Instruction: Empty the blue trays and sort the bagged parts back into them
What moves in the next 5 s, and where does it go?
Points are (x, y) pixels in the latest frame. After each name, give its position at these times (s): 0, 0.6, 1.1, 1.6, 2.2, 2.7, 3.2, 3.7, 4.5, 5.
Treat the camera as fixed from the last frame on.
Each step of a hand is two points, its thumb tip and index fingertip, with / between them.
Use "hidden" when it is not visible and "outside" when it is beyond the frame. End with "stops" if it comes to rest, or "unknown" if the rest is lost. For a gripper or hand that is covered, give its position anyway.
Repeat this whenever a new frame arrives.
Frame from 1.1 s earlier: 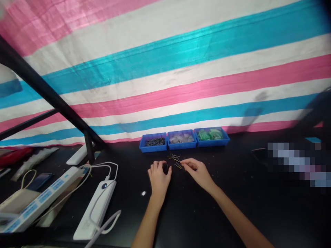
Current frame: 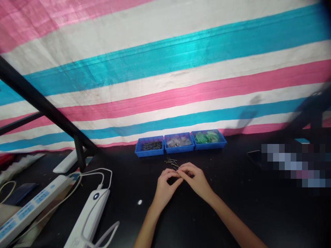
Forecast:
left hand: (182, 179)/(182, 178) (175, 170)/(176, 173) (175, 171)/(174, 175) (178, 174)/(178, 175) (169, 168)/(170, 167) (180, 181)/(182, 185) (172, 175)/(174, 178) (172, 171)/(172, 173) (176, 173)/(177, 173) (176, 173)/(177, 172)
right hand: (180, 172)/(178, 174) (180, 171)/(179, 174) (175, 179)/(174, 181) (180, 170)/(179, 171) (188, 162)/(185, 164) (168, 157)/(167, 159) (173, 169)/(169, 167) (178, 172)/(174, 169) (177, 170)/(173, 166) (176, 169)/(174, 168)

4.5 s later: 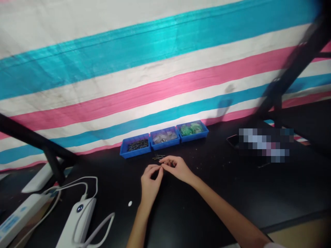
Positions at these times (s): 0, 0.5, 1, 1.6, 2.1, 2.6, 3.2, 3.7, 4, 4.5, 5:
thin metal nail: (161, 165) (161, 166) (159, 170) (158, 167) (156, 167) (158, 168) (159, 162) (141, 149) hidden hidden hidden
left hand: (163, 169)/(164, 168) (162, 169)/(164, 168) (158, 168)/(159, 167) (157, 167)/(158, 164) (156, 166)/(156, 163) (157, 166)/(157, 164) (160, 168)/(158, 164) (139, 167)/(141, 163) (142, 167)/(144, 164) (147, 168)/(151, 165) (168, 172)/(169, 167)
right hand: (164, 166)/(160, 163) (162, 165)/(160, 164) (158, 174)/(157, 175) (156, 172)/(154, 171) (155, 174)/(151, 168) (157, 174)/(154, 174) (162, 162)/(162, 162) (145, 152)/(143, 148) (163, 164)/(158, 163) (168, 166)/(162, 164) (166, 164)/(161, 165)

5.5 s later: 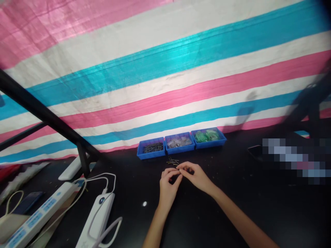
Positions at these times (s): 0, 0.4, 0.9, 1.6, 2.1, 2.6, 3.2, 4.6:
left hand: (182, 175)/(182, 173) (175, 171)/(176, 170) (178, 173)/(177, 170) (178, 173)/(177, 172) (174, 172)/(175, 173) (168, 173)/(169, 170) (166, 173)/(169, 171) (170, 173)/(171, 168)
right hand: (181, 170)/(177, 169) (180, 172)/(178, 171) (181, 168)/(179, 166) (175, 179)/(176, 184) (178, 173)/(177, 175) (178, 164)/(177, 165) (169, 163)/(169, 161) (181, 173)/(181, 174)

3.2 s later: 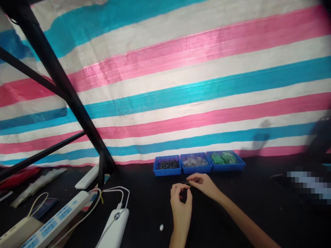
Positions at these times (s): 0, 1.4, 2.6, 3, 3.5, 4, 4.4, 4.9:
thin metal nail: hidden (195, 193) (194, 208) (194, 211) (193, 186) (196, 189) (193, 191) (193, 187)
left hand: (187, 190)/(190, 189) (191, 192)/(191, 187) (192, 188)/(186, 181) (182, 185)/(181, 182) (188, 187)/(188, 183) (199, 193)/(200, 191) (193, 189)/(193, 188) (191, 187)/(191, 187)
right hand: (189, 181)/(187, 179) (200, 196)/(200, 196) (201, 192)/(200, 194) (194, 216)/(191, 212) (198, 190)/(193, 188) (198, 188)/(195, 186) (196, 193)/(193, 195) (196, 190)/(194, 190)

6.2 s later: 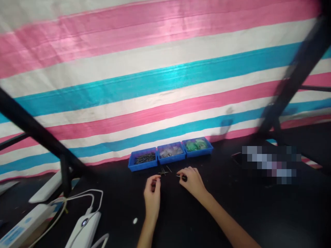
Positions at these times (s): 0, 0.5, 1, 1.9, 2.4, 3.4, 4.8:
thin metal nail: (178, 176) (176, 173) (172, 183) (168, 180) (169, 181) (177, 181) hidden
left hand: (160, 179)/(160, 177) (169, 181)/(170, 192) (174, 185)/(172, 187) (167, 181)/(167, 182) (167, 181)/(168, 185) (176, 189)/(174, 182) (163, 181)/(164, 180)
right hand: (183, 178)/(177, 176) (181, 177)/(175, 173) (174, 180)/(172, 179) (173, 182)/(170, 184) (173, 184)/(170, 184) (178, 181)/(177, 177) (173, 180)/(166, 174)

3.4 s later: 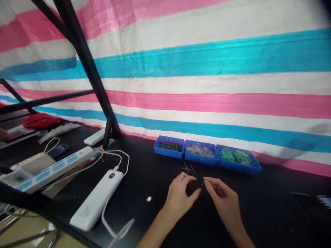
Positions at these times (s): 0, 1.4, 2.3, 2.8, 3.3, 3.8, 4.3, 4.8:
thin metal nail: hidden hidden (197, 174) (194, 177) (194, 181) (193, 182) (194, 182) (196, 179)
left hand: (199, 191)/(199, 183) (187, 175)/(188, 175) (194, 182)/(194, 182) (193, 182)/(194, 182) (191, 182)/(191, 181) (189, 186)/(193, 187) (183, 183)/(188, 184) (194, 183)/(190, 175)
right hand: (205, 184)/(203, 179) (196, 180)/(190, 171) (200, 187)/(194, 179) (201, 189)/(194, 183) (199, 189)/(195, 182) (199, 187)/(198, 187) (202, 184)/(199, 185) (202, 184)/(200, 186)

